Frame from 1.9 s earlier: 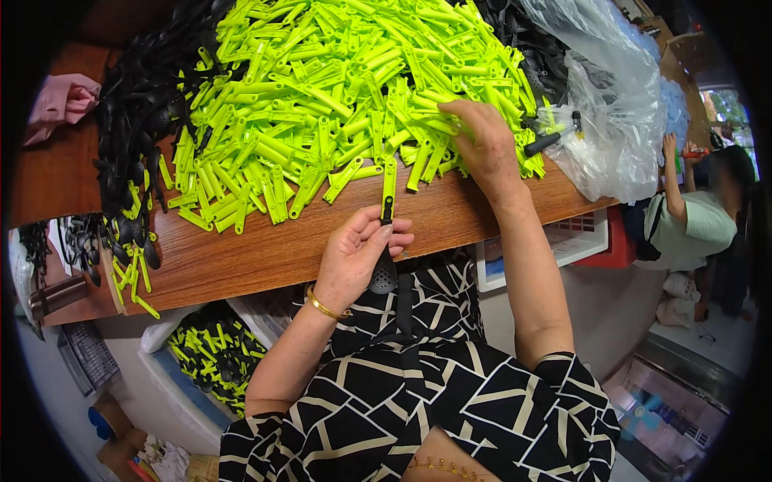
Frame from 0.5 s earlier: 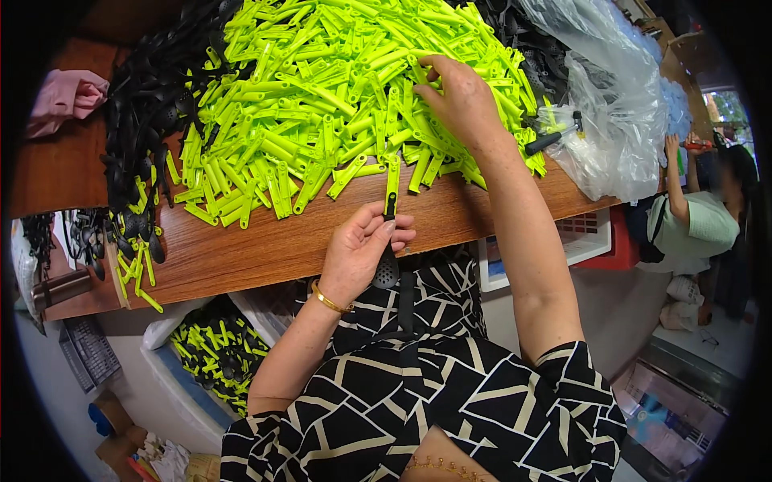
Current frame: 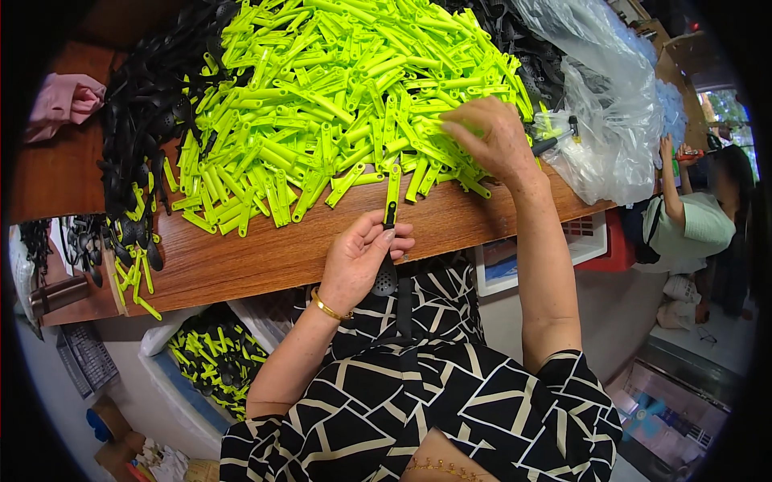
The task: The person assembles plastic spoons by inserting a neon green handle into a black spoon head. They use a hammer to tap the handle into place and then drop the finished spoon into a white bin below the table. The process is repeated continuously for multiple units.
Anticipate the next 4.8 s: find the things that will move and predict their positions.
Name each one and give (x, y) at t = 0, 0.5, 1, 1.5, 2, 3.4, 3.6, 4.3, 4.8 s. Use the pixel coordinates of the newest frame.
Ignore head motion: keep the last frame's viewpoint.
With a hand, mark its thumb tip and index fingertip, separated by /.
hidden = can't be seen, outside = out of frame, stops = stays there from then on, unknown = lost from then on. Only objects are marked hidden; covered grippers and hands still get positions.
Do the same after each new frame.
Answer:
black slotted spoon with green handle half: (388, 231) (388, 232) (388, 231) (388, 232) (388, 231) (383, 264) (382, 273) (363, 283) (374, 279)
neon green handle cover: hidden hidden hidden hidden (438, 103) (398, 226) (393, 243) (367, 247) (369, 240)
small hammer with black grip: (554, 140) (554, 140) (554, 140) (554, 140) (554, 140) (554, 140) (554, 140) (584, 178) (431, 278)
left hand: (391, 232)/(399, 217) (390, 231)/(397, 217) (390, 231)/(398, 217) (390, 231)/(397, 217) (391, 230)/(397, 216) (390, 254)/(392, 247) (382, 269)/(391, 266) (365, 275)/(381, 284) (379, 276)/(391, 273)
right hand: (457, 120)/(454, 112) (433, 97)/(433, 86) (455, 125)/(457, 115) (425, 110)/(428, 94) (428, 104)/(421, 93) (398, 228)/(389, 194) (454, 196)/(442, 172) (561, 199)/(581, 180) (468, 286)/(463, 273)

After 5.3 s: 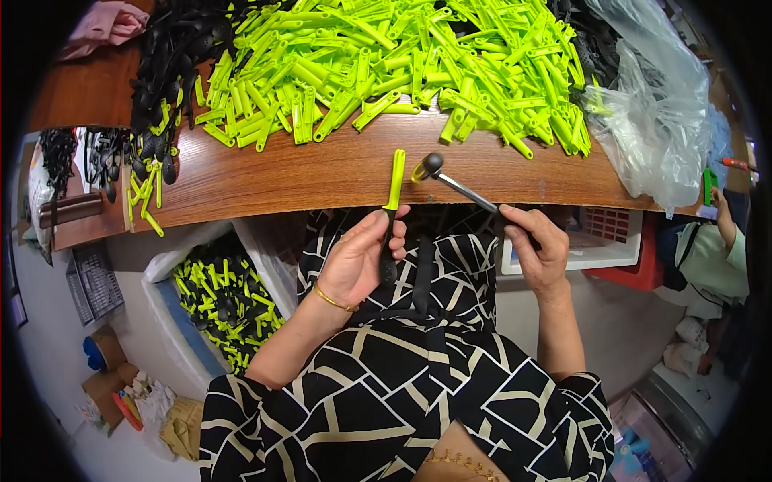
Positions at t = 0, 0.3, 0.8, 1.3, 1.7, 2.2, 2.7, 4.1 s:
black slotted spoon with green handle half: (390, 219) (392, 221) (376, 227) hidden hidden hidden hidden hidden
small hammer with black grip: (478, 199) (483, 222) (530, 169) (615, 146) stops
black slotted spoon head: hidden hidden hidden hidden hidden (222, 40) (278, 56) (446, 210)
neon green handle half: hidden hidden hidden hidden hidden hidden (533, 118) (498, 178)
left hand: (385, 218)/(404, 212) (397, 221)/(401, 216) (373, 217)/(389, 215) (227, 303)/(219, 305) (209, 229)/(186, 218) (220, 54)/(224, 32) (276, 55)/(290, 61) (468, 209)/(468, 201)
right hand: (506, 227)/(505, 208) (503, 243)/(504, 226) (550, 208)/(549, 188) (614, 147)/(621, 139) (506, 81)/(510, 70) (546, 73)/(547, 55) (516, 123)/(521, 112) (480, 197)/(490, 177)

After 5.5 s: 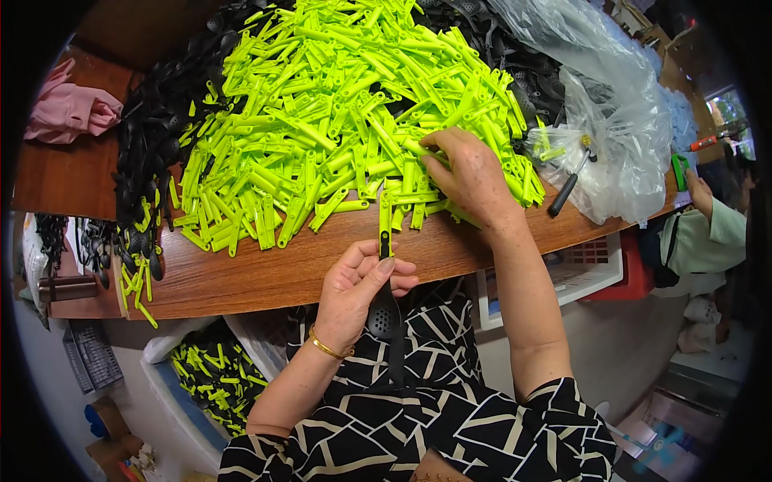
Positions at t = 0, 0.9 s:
black slotted spoon head: (384, 295) (379, 277)
right hand: (431, 160)/(432, 144) (433, 196)/(424, 188)

